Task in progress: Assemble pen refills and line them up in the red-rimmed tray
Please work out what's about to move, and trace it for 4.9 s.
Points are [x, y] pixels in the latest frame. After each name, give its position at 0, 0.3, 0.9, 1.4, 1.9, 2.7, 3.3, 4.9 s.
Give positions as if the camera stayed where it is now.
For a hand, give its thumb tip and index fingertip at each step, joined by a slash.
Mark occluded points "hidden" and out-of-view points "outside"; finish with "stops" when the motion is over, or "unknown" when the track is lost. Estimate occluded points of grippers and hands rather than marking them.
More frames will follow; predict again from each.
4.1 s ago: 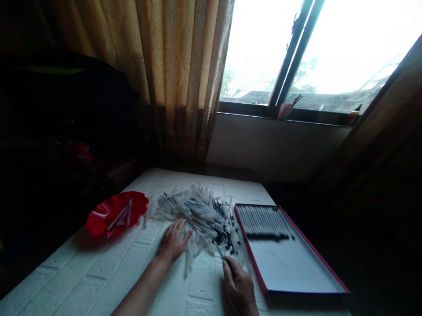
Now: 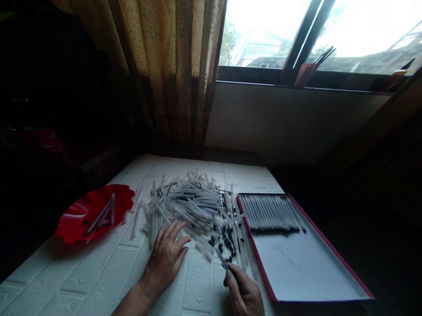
translucent pen with black end: [223, 262] [223, 263] [220, 267] [210, 273] [206, 278] [201, 281] [201, 279] [292, 207]
clear pen cap: hidden hidden [191, 252] [193, 260] [196, 271] [193, 279] [194, 280] hidden
left hand: [181, 246]/[189, 240] [192, 245]/[200, 243] [187, 259]/[192, 246] [191, 263]/[197, 258] [191, 273]/[202, 269] [190, 281]/[196, 281] [192, 281]/[197, 281] unknown
right hand: [229, 274]/[222, 267] [228, 273]/[221, 266] [226, 277]/[219, 268] [220, 281]/[212, 275] [216, 286]/[210, 281] [212, 289]/[209, 287] [211, 285]/[210, 289] [286, 210]/[289, 208]

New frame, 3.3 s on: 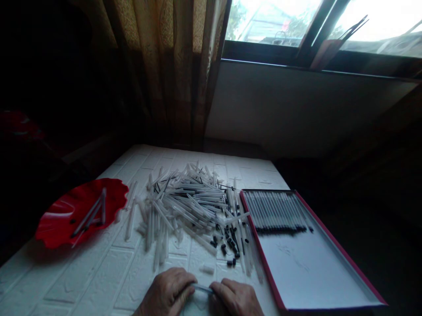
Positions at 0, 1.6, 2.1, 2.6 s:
translucent pen with black end: [204, 289] [300, 205] [300, 206] [306, 216]
right hand: [214, 294]/[212, 294] [292, 208]/[295, 205] [297, 209]/[292, 208] [252, 212]/[247, 207]

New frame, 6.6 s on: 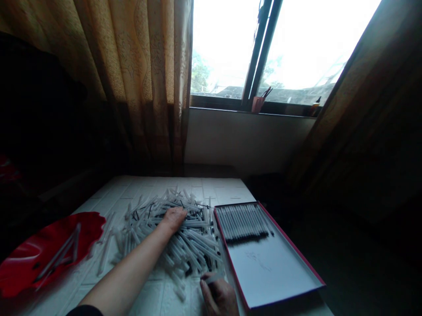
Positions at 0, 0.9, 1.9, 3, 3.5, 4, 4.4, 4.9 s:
translucent pen barrel: hidden [196, 282] [189, 287] [210, 270] [208, 269] [208, 269] [207, 270] [204, 271]
right hand: [203, 282]/[200, 280] [196, 295]/[195, 297] [192, 294]/[192, 298] [207, 282]/[202, 278] [206, 282]/[202, 285] [205, 283]/[201, 283] [204, 283]/[200, 282] [204, 286]/[199, 284]

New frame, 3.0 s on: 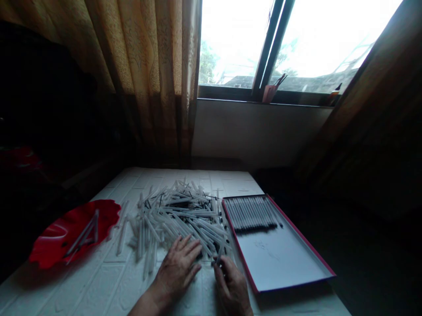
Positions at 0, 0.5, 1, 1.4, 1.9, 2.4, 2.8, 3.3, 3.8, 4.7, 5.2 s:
translucent pen barrel: [220, 255] [217, 254] [217, 254] [216, 254] [214, 256] [211, 257] [207, 260] [199, 265] [197, 268] [196, 273] [194, 272]
small black pen plug: hidden hidden hidden hidden hidden hidden [181, 245] [182, 251] [182, 255] [180, 259] [179, 261]
left hand: [195, 264]/[203, 248] [183, 266]/[191, 260] [191, 256]/[195, 257] [190, 251]/[195, 256] [190, 250]/[196, 257] [194, 250]/[199, 252] [189, 243]/[189, 245] [181, 250]/[182, 249] [183, 255]/[183, 254] [181, 258]/[181, 257] [180, 260]/[180, 260]
right hand: [217, 266]/[212, 262] [216, 266]/[212, 268] [215, 266]/[211, 266] [215, 266]/[210, 265] [214, 269]/[209, 266] [214, 270]/[208, 266] [214, 274]/[204, 261] [207, 278]/[200, 265] [205, 280]/[199, 267] stops

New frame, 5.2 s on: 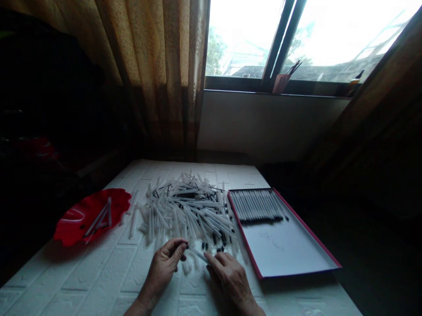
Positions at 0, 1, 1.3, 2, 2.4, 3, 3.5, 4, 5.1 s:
small black pen plug: [187, 246] [185, 251] [184, 252] [184, 252] [184, 254] [184, 255] [184, 256] [183, 258] [185, 261]
left hand: [188, 244]/[188, 244] [187, 250]/[186, 250] [187, 251]/[186, 250] [187, 254]/[186, 252] [185, 254]/[185, 253] [185, 256]/[185, 253] [185, 257]/[184, 253] [183, 252]/[182, 265] [187, 261]/[187, 259]
right hand: [210, 265]/[204, 254] [214, 263]/[211, 255] [214, 263]/[209, 258] [214, 264]/[210, 255] [213, 264]/[210, 257] [211, 265]/[208, 261] stops

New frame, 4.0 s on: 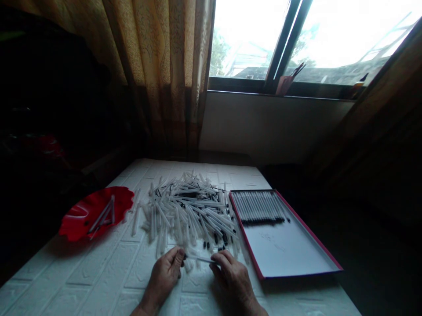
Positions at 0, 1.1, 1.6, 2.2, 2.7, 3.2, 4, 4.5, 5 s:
translucent pen barrel: [202, 259] [203, 259] [203, 257] [208, 253] [217, 251] [223, 255] [196, 269] [196, 277] [193, 273]
small black pen plug: [185, 255] [187, 259] [186, 257] [190, 260] [200, 264] hidden hidden hidden hidden
clear pen cap: hidden hidden hidden hidden hidden [185, 259] [186, 264] [188, 276] [186, 271]
left hand: [185, 250]/[184, 263] [188, 258]/[188, 257] [188, 254]/[186, 258] [191, 262]/[188, 260] [183, 262]/[182, 261] [186, 266]/[185, 265] [184, 268]/[185, 264] [186, 279]/[190, 279] [186, 271]/[189, 279]
right hand: [214, 262]/[210, 259] [214, 262]/[211, 260] [215, 262]/[214, 257] [220, 248]/[217, 249] [225, 242]/[220, 244] [224, 248]/[216, 242] [202, 274]/[194, 272] [208, 284]/[201, 288] [201, 276]/[202, 284]

